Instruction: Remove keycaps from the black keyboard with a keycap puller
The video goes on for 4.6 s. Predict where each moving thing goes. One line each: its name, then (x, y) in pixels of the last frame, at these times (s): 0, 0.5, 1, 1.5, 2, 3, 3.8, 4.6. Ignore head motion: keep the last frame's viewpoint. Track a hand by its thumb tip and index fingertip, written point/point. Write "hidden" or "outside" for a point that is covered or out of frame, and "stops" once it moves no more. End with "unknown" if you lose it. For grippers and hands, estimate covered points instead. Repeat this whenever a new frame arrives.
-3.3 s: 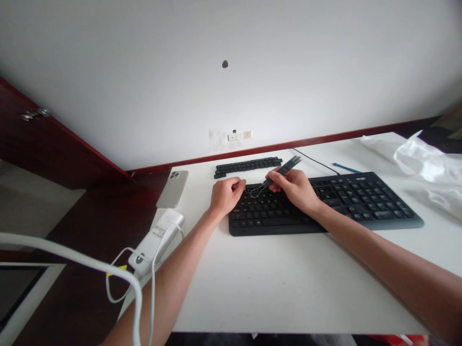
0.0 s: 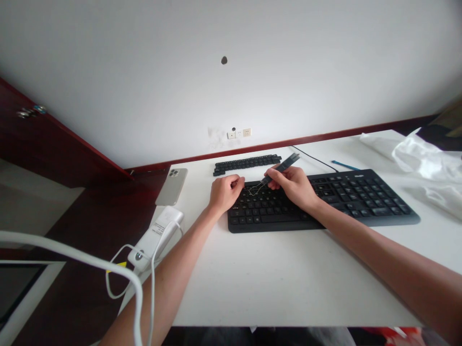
black wire keycap puller: (277, 170) (277, 170) (277, 170) (276, 170) (278, 167) (270, 176) (267, 177) (267, 180)
left hand: (244, 178)/(241, 191) (244, 178)/(241, 191) (244, 178)/(241, 191) (243, 178)/(241, 190) (241, 187)/(241, 197) (258, 226)/(250, 205) stops
right hand: (266, 169)/(267, 177) (267, 169)/(268, 177) (266, 169)/(268, 177) (267, 168)/(268, 176) (270, 166)/(268, 174) (260, 179)/(263, 185) (254, 187)/(258, 188) (262, 189)/(254, 193)

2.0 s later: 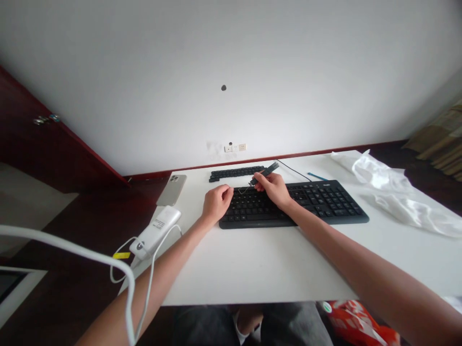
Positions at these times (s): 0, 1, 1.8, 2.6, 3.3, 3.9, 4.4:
black wire keycap puller: (261, 175) (255, 182) (253, 182) (252, 184) (248, 186) (249, 192) (240, 186)
left hand: (232, 190)/(232, 200) (245, 223)/(239, 206) (244, 221)/(242, 208) (242, 221)/(242, 207) (237, 207)/(235, 208) (238, 204)/(235, 206) (235, 203)/(234, 206)
right hand: (254, 173)/(254, 181) (246, 183)/(250, 190) (242, 189)/(246, 192) (247, 190)/(242, 196) (239, 194)/(240, 197) (238, 203)/(238, 201) (232, 199)/(235, 196)

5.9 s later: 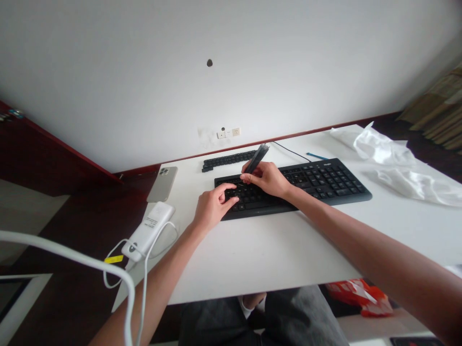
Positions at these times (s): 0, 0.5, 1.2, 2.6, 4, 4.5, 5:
black wire keycap puller: (253, 163) (259, 157) stops
small black keycap: hidden (222, 190) (211, 169) (209, 166) hidden hidden hidden
left hand: (237, 198)/(235, 190) (230, 189)/(228, 188) (218, 172)/(215, 171) (216, 164)/(214, 166) unknown
right hand: (241, 177)/(243, 175) (245, 168)/(247, 169) stops

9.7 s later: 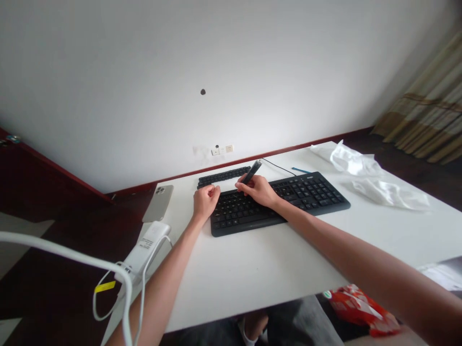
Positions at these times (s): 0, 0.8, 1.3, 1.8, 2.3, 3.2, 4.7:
black wire keycap puller: (249, 175) (254, 173) (248, 181) (246, 184) (244, 184) (236, 192) (250, 180)
left hand: (219, 187)/(209, 198) (244, 226)/(236, 206) (246, 230)/(236, 209) (246, 230)/(236, 209) (236, 221)/(235, 212) (229, 212)/(230, 213) (236, 212)/(234, 202)
right hand: (236, 184)/(238, 187) (246, 174)/(245, 183) (237, 186)/(241, 189) (236, 189)/(242, 193) (235, 191)/(240, 195) (229, 205)/(231, 206) (239, 188)/(239, 191)

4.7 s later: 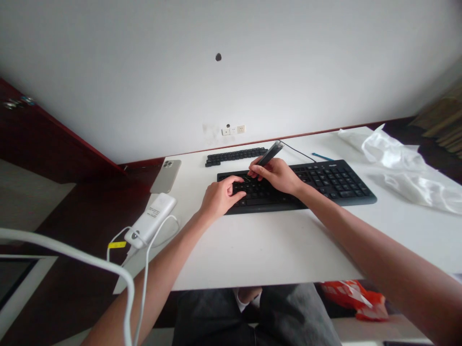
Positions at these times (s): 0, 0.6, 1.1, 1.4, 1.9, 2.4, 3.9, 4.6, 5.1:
black wire keycap puller: (265, 160) (271, 154) (272, 153) (272, 154) (273, 153) (271, 154) (273, 152) (267, 156) (263, 160)
small black keycap: hidden (235, 187) (224, 181) (220, 174) (220, 163) (219, 162) (222, 160) (227, 160) (227, 160)
left hand: (244, 193)/(243, 183) (240, 190)/(239, 187) (230, 183)/(229, 180) (220, 176)/(219, 174) (224, 164)/(223, 161) (223, 165)/(223, 161) (225, 163)/(224, 160) (254, 199)/(248, 185) (258, 211)/(250, 188)
right hand: (252, 167)/(251, 172) (258, 156)/(257, 163) (259, 156)/(257, 163) (260, 155)/(257, 163) (261, 155)/(257, 163) (259, 154)/(257, 163) (270, 147)/(258, 164) (259, 157)/(258, 163) (254, 163)/(256, 169)

